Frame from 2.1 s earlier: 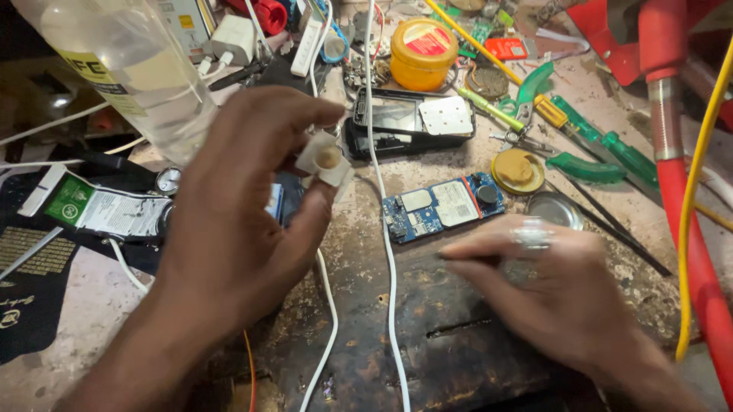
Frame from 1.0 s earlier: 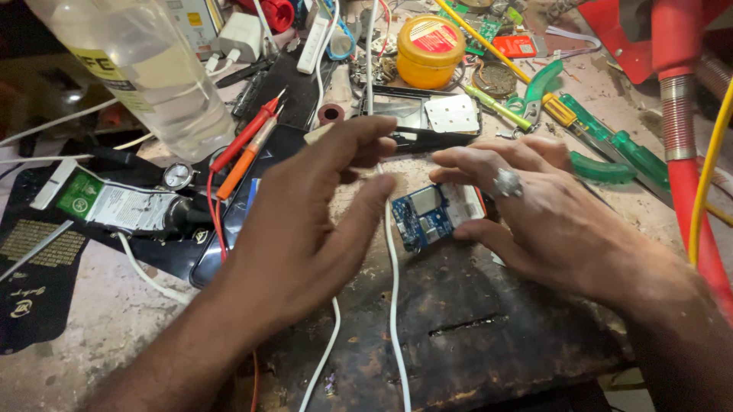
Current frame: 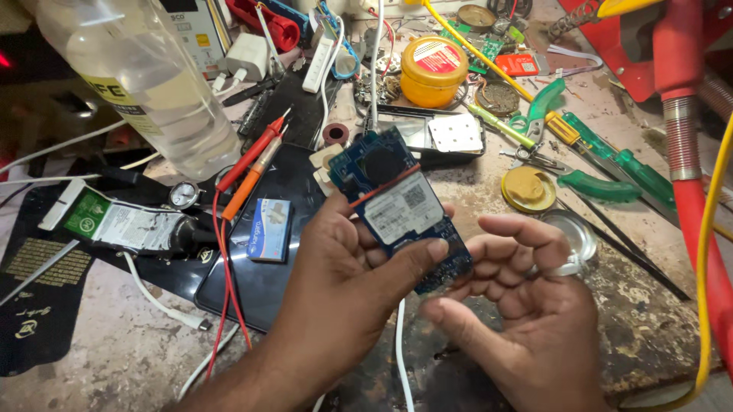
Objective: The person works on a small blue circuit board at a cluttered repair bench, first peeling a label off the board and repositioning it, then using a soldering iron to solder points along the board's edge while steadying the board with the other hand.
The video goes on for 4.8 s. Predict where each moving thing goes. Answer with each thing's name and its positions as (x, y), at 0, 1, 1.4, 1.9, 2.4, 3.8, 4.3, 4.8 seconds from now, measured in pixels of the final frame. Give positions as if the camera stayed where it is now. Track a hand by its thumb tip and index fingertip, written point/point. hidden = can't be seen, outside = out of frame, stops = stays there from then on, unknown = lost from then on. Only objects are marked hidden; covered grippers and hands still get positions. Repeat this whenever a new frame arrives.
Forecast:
small blue circuit board: (401, 213) (411, 306) (413, 311) stops
left hand: (430, 251)/(414, 201) (442, 285)/(452, 277) (438, 296)/(445, 289) (443, 294)/(446, 285) (441, 297)/(440, 296) (441, 307)/(445, 296) (441, 306)/(445, 292) (450, 300)/(457, 283)
right hand: (444, 313)/(488, 228) (498, 315)/(487, 260) (484, 292)/(492, 274) (488, 286)/(490, 267) (488, 286)/(488, 269) (497, 288)/(495, 274) (496, 289)/(494, 276) (499, 294)/(501, 278)

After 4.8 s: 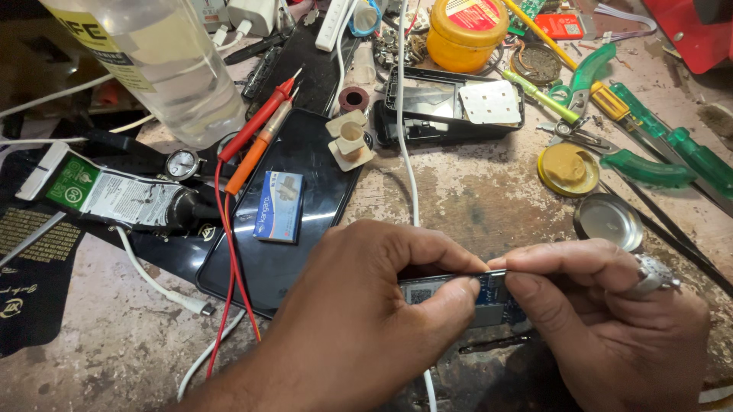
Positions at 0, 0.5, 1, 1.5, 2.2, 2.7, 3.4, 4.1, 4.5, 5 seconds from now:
small blue circuit board: (433, 302) (432, 301) (507, 203) (463, 210) (538, 232) (534, 229) (540, 230) (544, 235) (511, 224) (493, 225)
left hand: (479, 290)/(484, 271) (456, 297)/(461, 277) (470, 245)/(424, 133) (459, 265)/(425, 147) (522, 336)/(496, 253) (486, 295)/(485, 274) (494, 314)/(495, 289) (493, 316)/(501, 292) (472, 287)/(471, 269) (465, 277)/(464, 258)
right hand: (522, 281)/(526, 265) (522, 281)/(527, 270) (578, 252)/(574, 232) (531, 310)/(528, 291) (559, 272)/(568, 227) (555, 273)/(562, 240) (558, 273)/(560, 231) (563, 272)/(560, 222) (536, 279)/(602, 181) (557, 260)/(566, 200)

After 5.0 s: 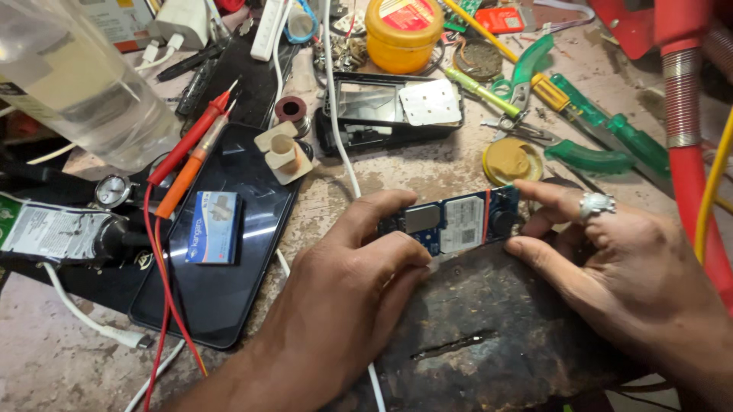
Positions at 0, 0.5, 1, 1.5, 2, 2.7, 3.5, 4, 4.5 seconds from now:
yellow soldering iron: hidden outside outside (680, 77) (732, 174) outside (686, 269) (674, 261) (672, 258)
left hand: (424, 279)/(421, 260) (407, 274)/(403, 259) (412, 278)/(404, 263) (410, 277)/(403, 268) (410, 285)/(401, 269) (408, 283)/(402, 267) (411, 274)/(406, 263) (412, 277)/(410, 266) (409, 275)/(409, 267)
right hand: (521, 252)/(525, 191) (558, 218)/(549, 162) (591, 9)/outside outside outside outside/(721, 262) (713, 290)/(679, 285) (722, 284)/(682, 281) (713, 292)/(670, 278)

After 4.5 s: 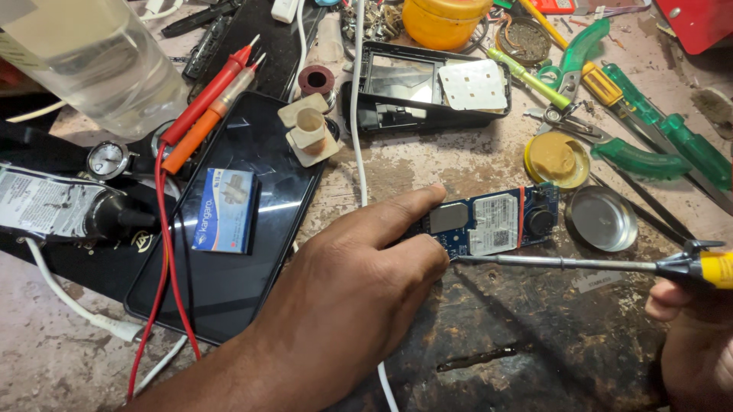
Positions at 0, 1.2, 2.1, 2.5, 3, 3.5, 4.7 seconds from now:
small blue circuit board: (484, 224) (484, 224) (487, 227) (487, 227) (485, 226) (478, 220) (460, 202)
yellow soldering iron: (683, 268) (683, 266) (687, 269) (684, 269) (682, 269) (684, 267) (664, 249)
left hand: (431, 274)/(432, 266) (433, 275)/(430, 266) (437, 272)/(427, 262) (440, 269)/(423, 264) (437, 270)/(421, 261) (435, 267)/(420, 255) (425, 262)/(413, 249)
right hand: (719, 304)/(676, 287) outside/(697, 282) outside/(703, 290) outside/(695, 291) outside/(694, 288) outside/(693, 287) (729, 259)/(689, 265)

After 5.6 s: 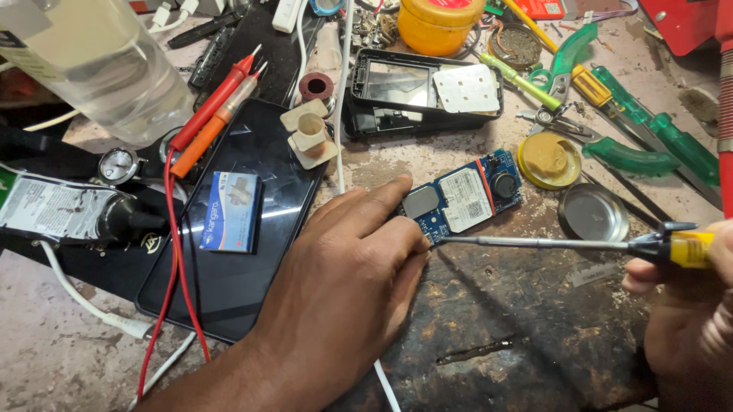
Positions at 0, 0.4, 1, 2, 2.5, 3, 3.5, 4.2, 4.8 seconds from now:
yellow soldering iron: (655, 247) (645, 244) (631, 246) (709, 231) (678, 165) (679, 154) (543, 198) (576, 174) (566, 173)
left hand: (424, 263)/(409, 250) (421, 262)/(409, 249) (418, 258)/(406, 246) (412, 251)/(406, 232) (405, 254)/(411, 228) (417, 254)/(415, 235) (446, 272)/(438, 263) (419, 255)/(414, 239) (420, 253)/(415, 233)
right hand: (717, 258)/(691, 258) (712, 254)/(684, 255) (703, 240)/(681, 255) (723, 277)/(692, 271) (695, 290)/(692, 274) (677, 303)/(701, 277) (486, 297)/(524, 283) (512, 245)/(544, 233) (494, 251)/(530, 232)

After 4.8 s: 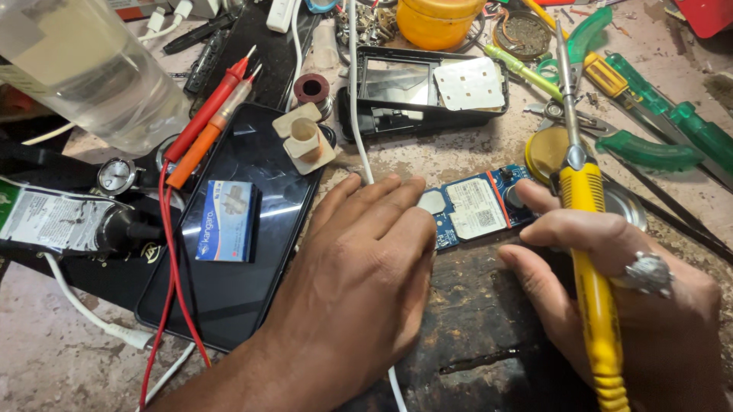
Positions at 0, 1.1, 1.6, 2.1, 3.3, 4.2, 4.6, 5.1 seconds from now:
yellow soldering iron: (578, 169) (608, 184) (702, 176) (704, 278) (683, 246) (718, 261) (686, 241) (685, 244)
left hand: (425, 255)/(420, 235) (425, 257)/(433, 231) (427, 254)/(427, 241) stops
right hand: (502, 251)/(540, 232) (567, 250)/(592, 217) outside/(731, 275) outside/(707, 285) (722, 252)/(690, 265) outside/(709, 279) outside/(700, 274) outside/(703, 266)

